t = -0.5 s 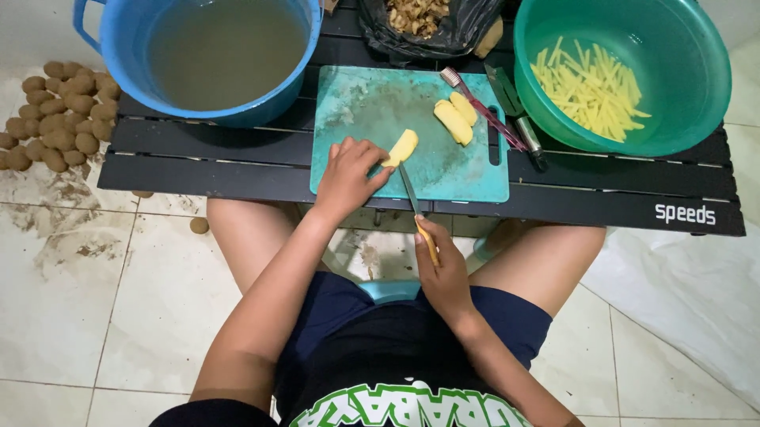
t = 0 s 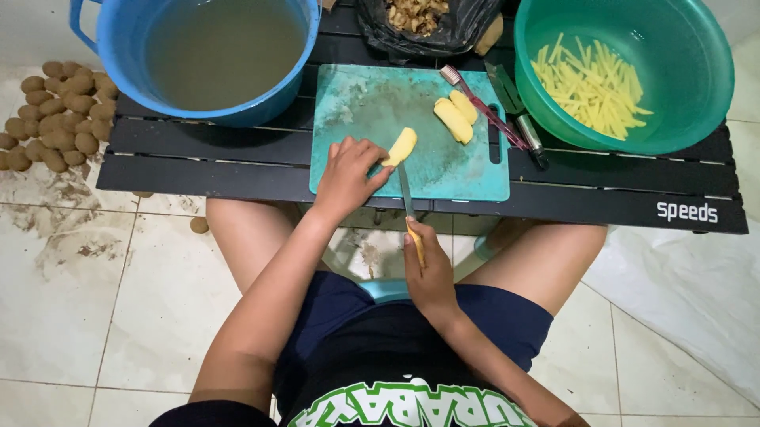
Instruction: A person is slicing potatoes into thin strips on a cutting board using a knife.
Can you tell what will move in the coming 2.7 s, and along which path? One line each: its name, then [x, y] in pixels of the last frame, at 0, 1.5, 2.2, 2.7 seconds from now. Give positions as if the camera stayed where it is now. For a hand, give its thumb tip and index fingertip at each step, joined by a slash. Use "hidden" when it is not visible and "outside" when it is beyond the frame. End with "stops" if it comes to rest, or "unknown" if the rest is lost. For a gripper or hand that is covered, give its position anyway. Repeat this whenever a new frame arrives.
orange-handled knife: [411, 216] [440, 189] [439, 189] [437, 197]
left hand: [390, 172]/[384, 162] [382, 159]/[382, 149] stops
right hand: [410, 237]/[407, 222] [454, 203]/[450, 188] [459, 197]/[452, 187] [457, 206]/[445, 196]

